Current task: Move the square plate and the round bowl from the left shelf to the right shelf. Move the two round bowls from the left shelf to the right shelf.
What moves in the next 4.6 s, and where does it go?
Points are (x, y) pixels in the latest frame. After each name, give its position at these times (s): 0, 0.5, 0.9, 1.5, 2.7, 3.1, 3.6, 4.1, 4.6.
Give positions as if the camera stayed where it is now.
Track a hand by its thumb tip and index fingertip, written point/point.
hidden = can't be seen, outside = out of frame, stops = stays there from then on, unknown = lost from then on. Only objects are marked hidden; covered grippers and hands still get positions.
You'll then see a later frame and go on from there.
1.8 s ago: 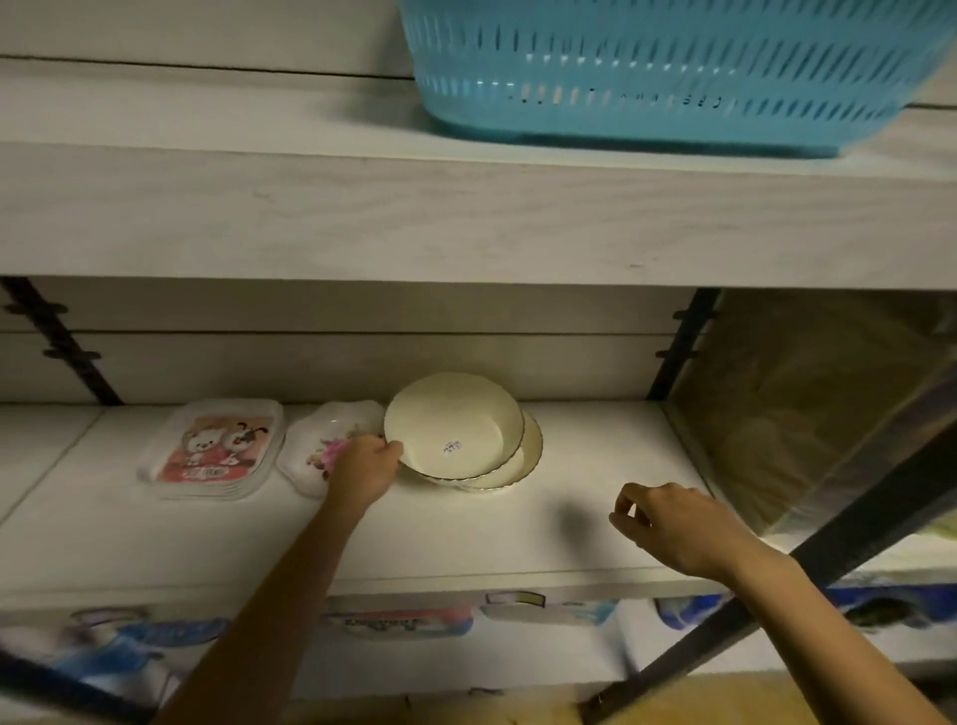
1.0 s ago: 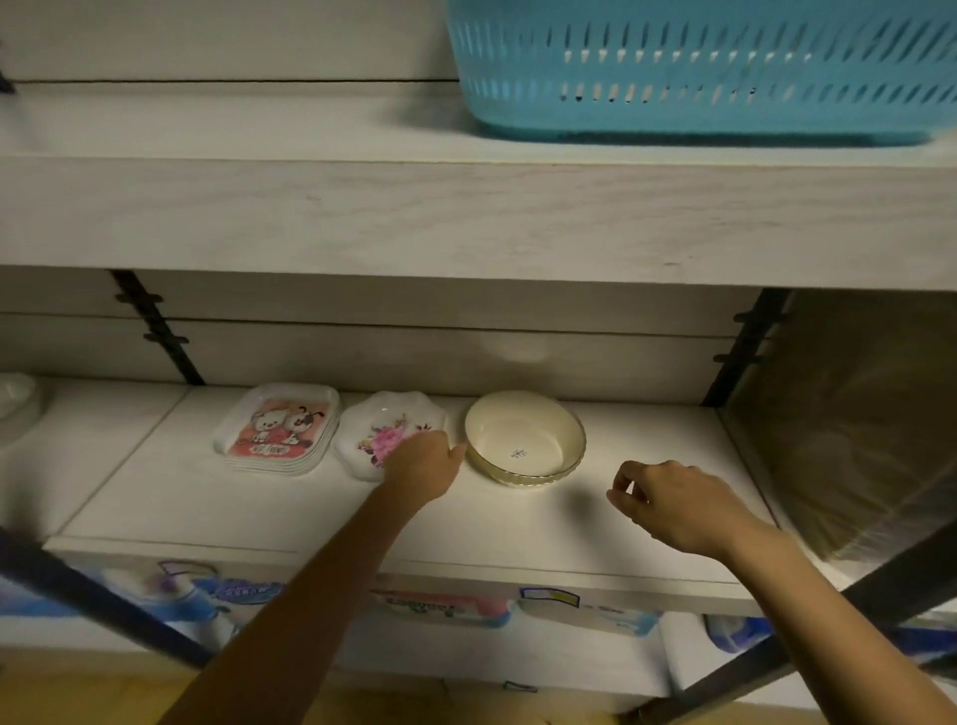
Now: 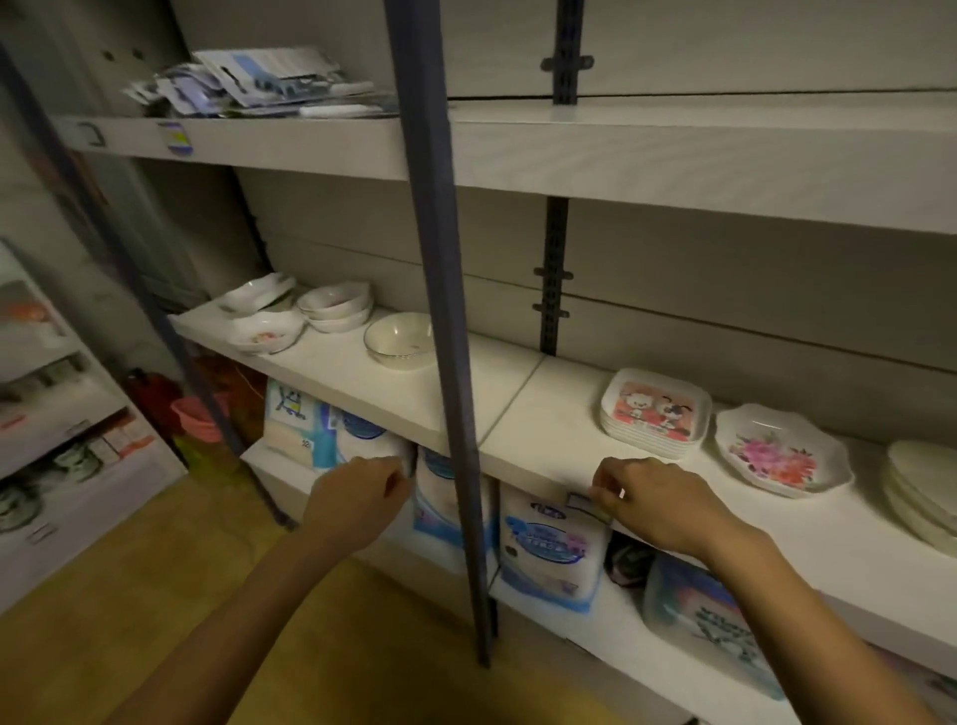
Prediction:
cream round bowl: (402, 336) (402, 336) (402, 336) (409, 338) (366, 327) (324, 341) (318, 419) (391, 572) (722, 608)
cream round bowl: hidden hidden hidden hidden (390, 340) (365, 329) (362, 379) (425, 467) (603, 473)
left hand: (410, 468)/(393, 493) (299, 407)/(291, 417) (292, 347)/(274, 355) (309, 320)/(287, 321) (361, 330)/(353, 336) (335, 308)/(327, 316) (323, 349)/(319, 360) (376, 425)/(353, 443) (542, 431)/(523, 457)
right hand: (585, 478)/(593, 479) (389, 418)/(402, 430) (376, 343)/(382, 356) (416, 338)/(424, 353) (407, 363)/(389, 375) (372, 397)/(349, 408) (391, 510)/(370, 544) outside outside

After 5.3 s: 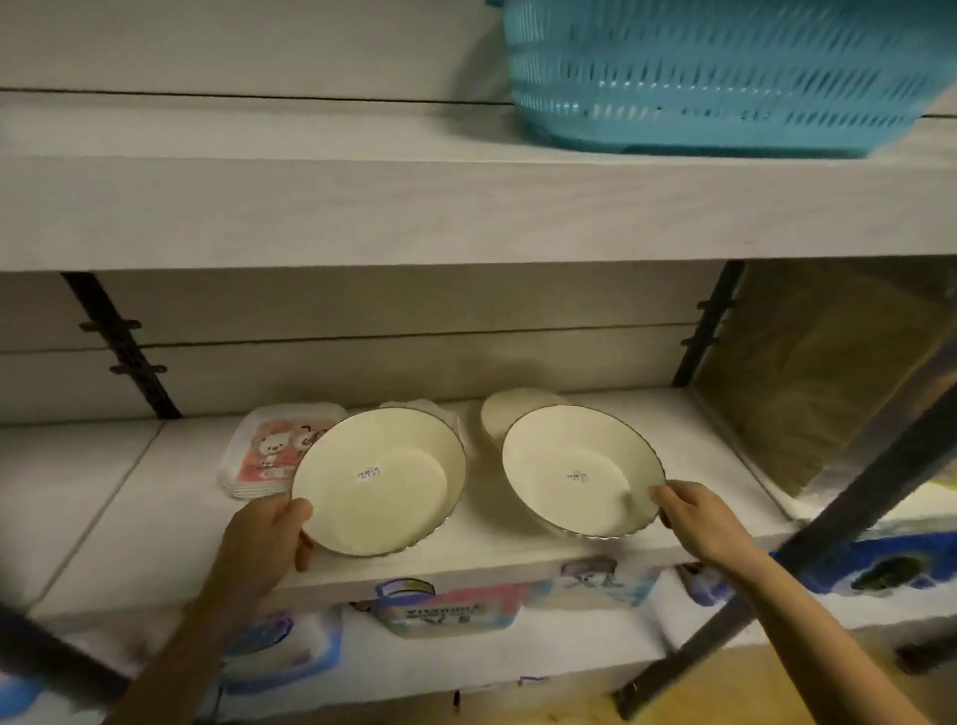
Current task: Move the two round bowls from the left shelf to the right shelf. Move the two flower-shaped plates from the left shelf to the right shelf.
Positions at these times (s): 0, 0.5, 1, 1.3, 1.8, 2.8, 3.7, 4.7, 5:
cream round bowl: (583, 469) (590, 397) (603, 396) (603, 396) hidden hidden hidden hidden hidden
cream round bowl: (380, 480) (408, 461) (466, 423) (520, 402) (534, 422) stops
left hand: (303, 503)/(308, 544) (337, 494)/(349, 536) (404, 447)/(421, 472) (467, 418)/(483, 441) (509, 417)/(479, 428) (18, 680)/(8, 704) outside outside outside
right hand: (649, 483)/(646, 513) (602, 416)/(608, 447) (594, 426)/(619, 463) (634, 431)/(644, 463) (632, 436)/(642, 462) (268, 564)/(308, 565) outside outside outside

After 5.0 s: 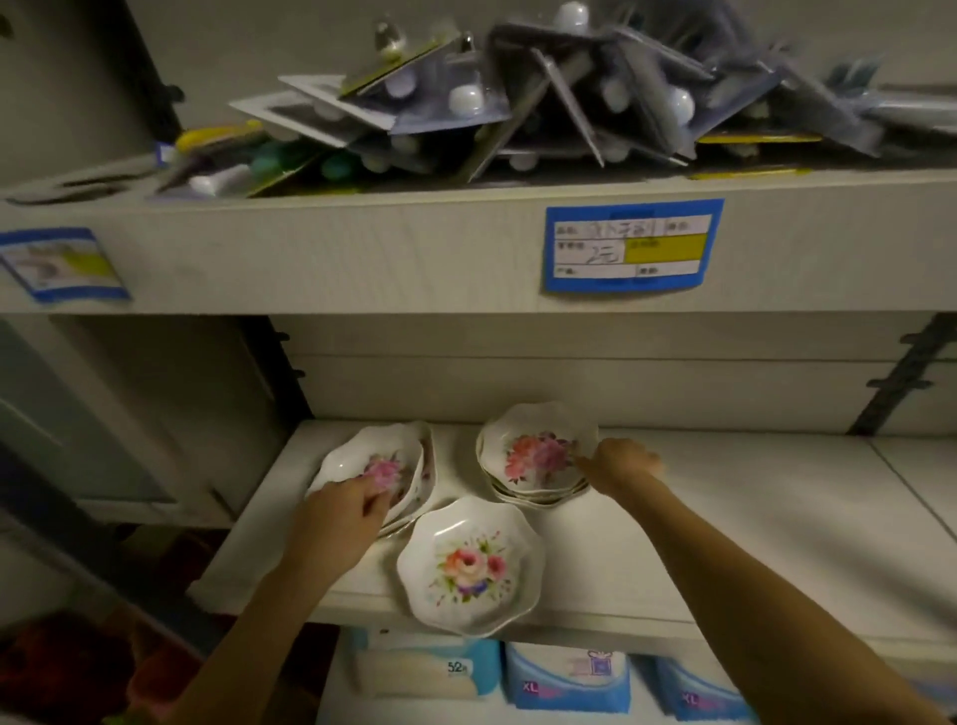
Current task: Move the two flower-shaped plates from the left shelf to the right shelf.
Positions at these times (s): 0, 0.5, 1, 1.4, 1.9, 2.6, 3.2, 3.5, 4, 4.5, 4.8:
flower-shaped plate with pink roses: (537, 447) (545, 448) (553, 466) (614, 491) outside hidden hidden hidden outside outside outside
flower-shaped plate with pink roses: (369, 466) (366, 479) (359, 480) (386, 440) (640, 504) outside outside outside outside outside outside
left hand: (384, 482)/(375, 508) (328, 493)/(305, 521) (306, 507)/(300, 525) (331, 465)/(334, 489) (574, 501)/(565, 532) outside outside outside outside outside outside
right hand: (575, 444)/(600, 459) (610, 437)/(619, 462) (634, 460)/(646, 498) (705, 507)/(712, 552) outside unknown

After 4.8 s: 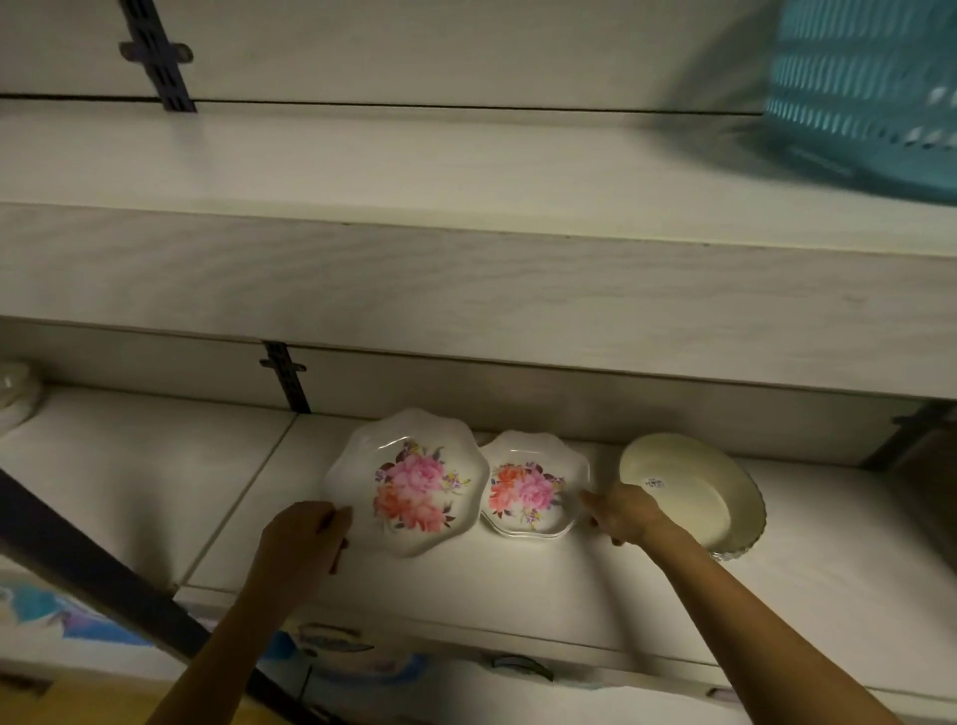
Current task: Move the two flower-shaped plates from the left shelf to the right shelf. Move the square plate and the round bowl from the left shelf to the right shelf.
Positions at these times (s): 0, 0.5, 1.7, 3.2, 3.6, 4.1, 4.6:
flower-shaped plate with pink roses: (408, 481) (515, 467) stops
cream round bowl: (12, 384) (12, 384) (12, 384) (12, 384) (12, 384) (28, 404) outside
left hand: (347, 508)/(345, 543) (465, 472)/(460, 500) (329, 542)/(314, 556) outside outside outside outside
right hand: (577, 485)/(595, 529) (636, 522)/(651, 570) (457, 523)/(477, 539) outside outside outside outside

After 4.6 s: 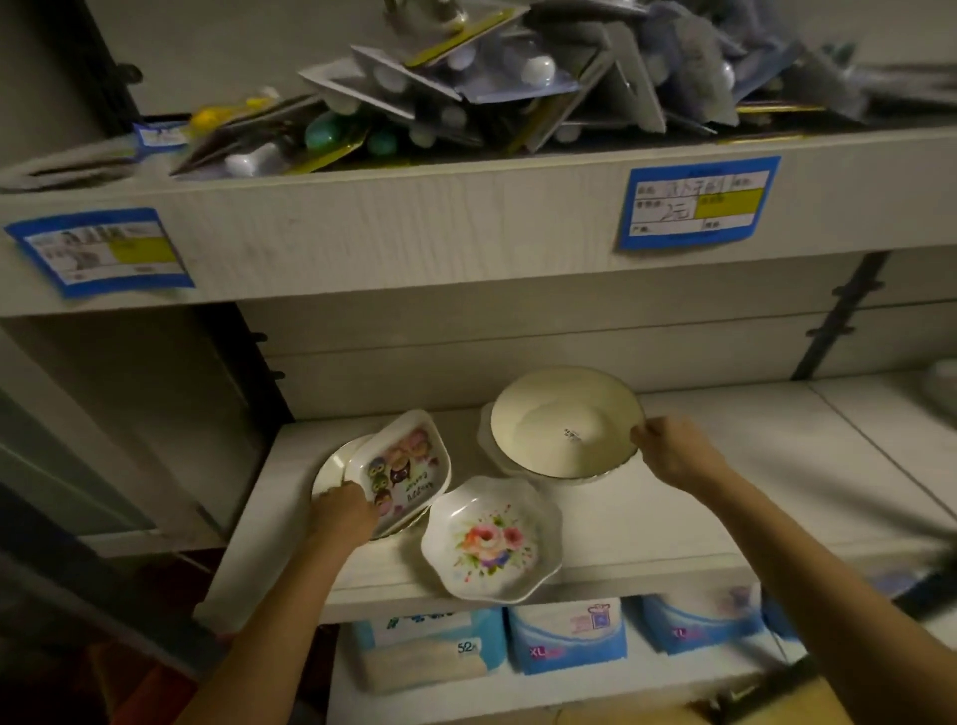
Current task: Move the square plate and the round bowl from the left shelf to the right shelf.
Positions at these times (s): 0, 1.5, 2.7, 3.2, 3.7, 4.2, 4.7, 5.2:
square plate with owl print: (398, 472) (891, 542) outside outside outside outside stops
cream round bowl: (567, 423) outside outside outside outside outside outside outside
left hand: (375, 497)/(353, 497) (862, 508)/(845, 501) outside outside outside outside outside outside
right hand: (639, 428)/(651, 458) outside outside outside outside outside outside outside

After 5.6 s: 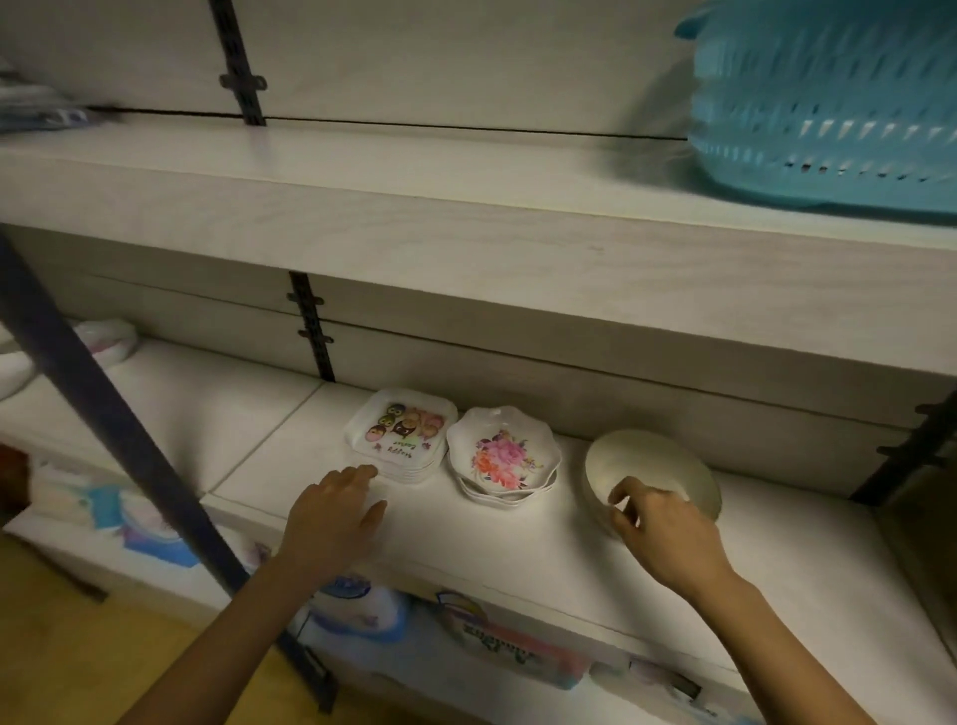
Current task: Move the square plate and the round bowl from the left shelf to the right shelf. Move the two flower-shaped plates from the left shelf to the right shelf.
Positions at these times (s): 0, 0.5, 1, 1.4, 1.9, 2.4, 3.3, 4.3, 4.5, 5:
flower-shaped plate with pink roses: (103, 341) (103, 341) (103, 341) (103, 341) (103, 341) (103, 341) (95, 342) (54, 374) (28, 396) outside
flower-shaped plate with pink roses: hidden hidden hidden hidden hidden hidden outside (63, 329) (1, 331) outside
left hand: (384, 491)/(376, 460) (192, 527)/(190, 510) outside outside outside outside outside (46, 311)/(55, 319) outside/(5, 321) outside
right hand: (609, 494)/(610, 489) (375, 501)/(370, 483) (53, 498)/(56, 480) (2, 440)/(9, 428) (30, 365)/(46, 360) (56, 341)/(85, 357) (73, 330)/(91, 350) (17, 390)/(13, 410) outside outside

